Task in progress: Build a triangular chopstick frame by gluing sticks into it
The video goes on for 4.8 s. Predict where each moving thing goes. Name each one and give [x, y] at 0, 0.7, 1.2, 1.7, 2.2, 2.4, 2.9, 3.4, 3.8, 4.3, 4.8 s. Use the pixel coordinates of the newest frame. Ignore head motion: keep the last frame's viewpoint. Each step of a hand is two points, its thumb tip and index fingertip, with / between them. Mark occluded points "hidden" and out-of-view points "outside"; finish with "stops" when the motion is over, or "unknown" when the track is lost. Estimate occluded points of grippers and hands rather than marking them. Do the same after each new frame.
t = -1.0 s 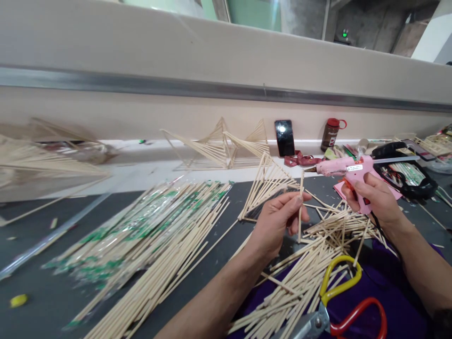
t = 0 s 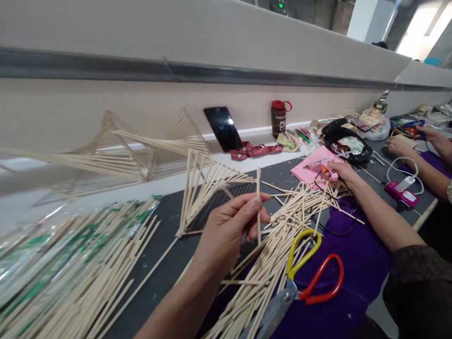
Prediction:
short wooden chopstick: [258, 206] [205, 197] [197, 177] [159, 169] [179, 190] [183, 189] stops
left hand: [266, 197]/[268, 199] [219, 192]/[215, 202] [197, 192]/[202, 200] [162, 193]/[162, 197] [179, 195]/[183, 197] [186, 198]/[188, 198] [187, 203]/[183, 210] [187, 204]/[185, 210] [189, 204]/[187, 210] [190, 203]/[189, 211] [190, 203]/[188, 214]
right hand: [325, 164]/[325, 171] [234, 181]/[231, 183] [184, 153]/[199, 164] [190, 190]/[184, 189] [222, 154]/[221, 158] [215, 161]/[210, 167] [213, 165]/[203, 168] [212, 169]/[199, 170] [212, 169]/[200, 171] [212, 170]/[199, 171] [214, 168]/[196, 165]

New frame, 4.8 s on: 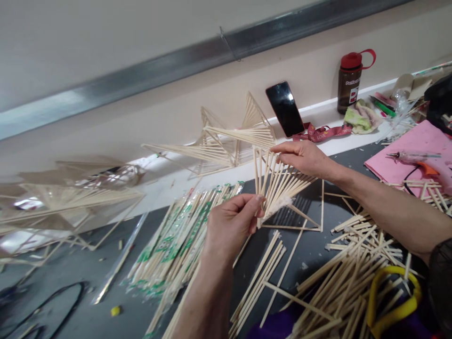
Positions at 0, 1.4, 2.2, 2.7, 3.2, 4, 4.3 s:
triangular chopstick frame: [285, 186] [284, 188] [280, 190] [272, 196] [271, 197] [264, 202] [265, 202]
right hand: [281, 157]/[266, 154] [283, 157]/[271, 156] [280, 154]/[271, 157] [273, 161]/[271, 150] [272, 165]/[271, 150] [272, 155]/[271, 164] [272, 156]/[273, 166]

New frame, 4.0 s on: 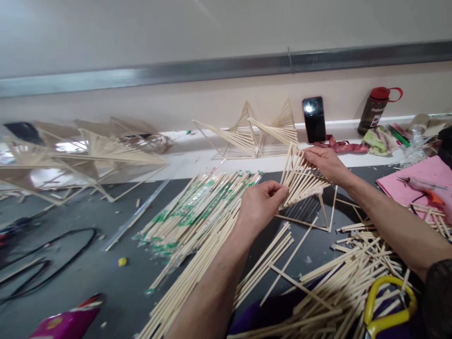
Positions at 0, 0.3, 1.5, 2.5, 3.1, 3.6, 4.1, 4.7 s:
left hand: [286, 190]/[287, 199] [286, 190]/[286, 198] [287, 190]/[290, 188] [283, 203]/[286, 190] [287, 203]/[288, 190] [289, 203]/[292, 190] [296, 202]/[298, 192] [309, 203]/[305, 195]
right hand: [302, 154]/[298, 161] [302, 154]/[300, 163] [301, 154]/[302, 161] [300, 154]/[300, 162] [328, 130]/[333, 136] [366, 161]/[379, 178] [341, 209]/[340, 192] [347, 179]/[343, 179]

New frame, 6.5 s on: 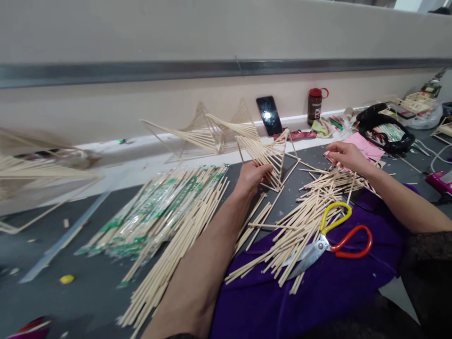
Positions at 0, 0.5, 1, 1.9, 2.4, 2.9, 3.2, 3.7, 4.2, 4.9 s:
left hand: [273, 168]/[270, 168] [277, 172]/[273, 171] [277, 173]/[272, 173] [275, 173]/[271, 173] [266, 172]/[264, 169] [274, 182]/[271, 178] [276, 183]/[275, 180] [279, 184]/[277, 180] [278, 185]/[277, 181] [246, 177]/[245, 177]
right hand: [328, 156]/[325, 153] [321, 165]/[318, 164] [309, 164]/[306, 169] [405, 92]/[379, 121] [350, 140]/[347, 148] [285, 180]/[283, 172] [288, 193]/[290, 199] [286, 180]/[285, 183] [284, 185]/[287, 189] [292, 171]/[288, 172]

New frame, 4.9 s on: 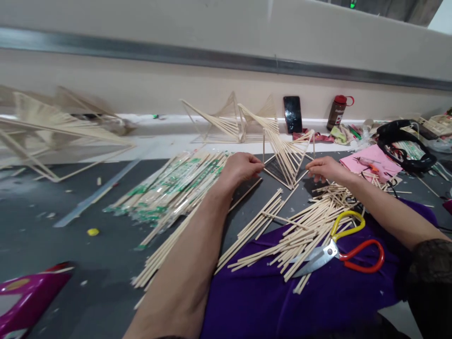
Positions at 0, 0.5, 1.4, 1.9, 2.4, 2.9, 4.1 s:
triangular chopstick frame: [289, 157] [291, 156] [288, 139] [289, 146] stops
left hand: [264, 169]/[263, 168] [265, 167]/[267, 163] [281, 168]/[284, 166] [279, 163]/[261, 145] [280, 166]/[267, 146] [281, 169]/[280, 179] [275, 167]/[274, 177]
right hand: [309, 171]/[305, 172] [298, 166]/[304, 171] [305, 145]/[310, 148] [303, 152]/[307, 153] [305, 154]/[306, 155] [309, 159]/[309, 161] unknown

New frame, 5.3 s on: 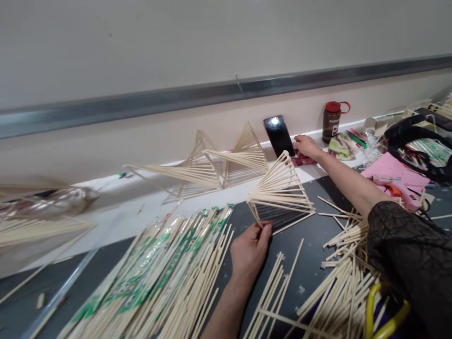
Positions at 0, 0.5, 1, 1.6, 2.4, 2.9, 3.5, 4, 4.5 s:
triangular chopstick frame: [281, 192] [281, 191] [286, 164] [299, 125] [301, 139] [296, 138] [291, 137] [296, 141] [296, 141]
black smartphone with red case and lanyard: [280, 137] [280, 137] [320, 117] [359, 133] [384, 128] [406, 115] [317, 166] [305, 177] [293, 179]
left hand: [268, 224]/[271, 224] [267, 225]/[271, 225] [273, 204]/[279, 210] [296, 154]/[299, 163] [287, 156]/[289, 163] unknown
right hand: [293, 146]/[293, 146] [296, 149]/[295, 151] [329, 136]/[333, 140] [366, 150]/[370, 157] [390, 152]/[395, 160] [404, 149]/[405, 156] [330, 177]/[333, 181] [315, 184]/[322, 186] [306, 187]/[308, 189]

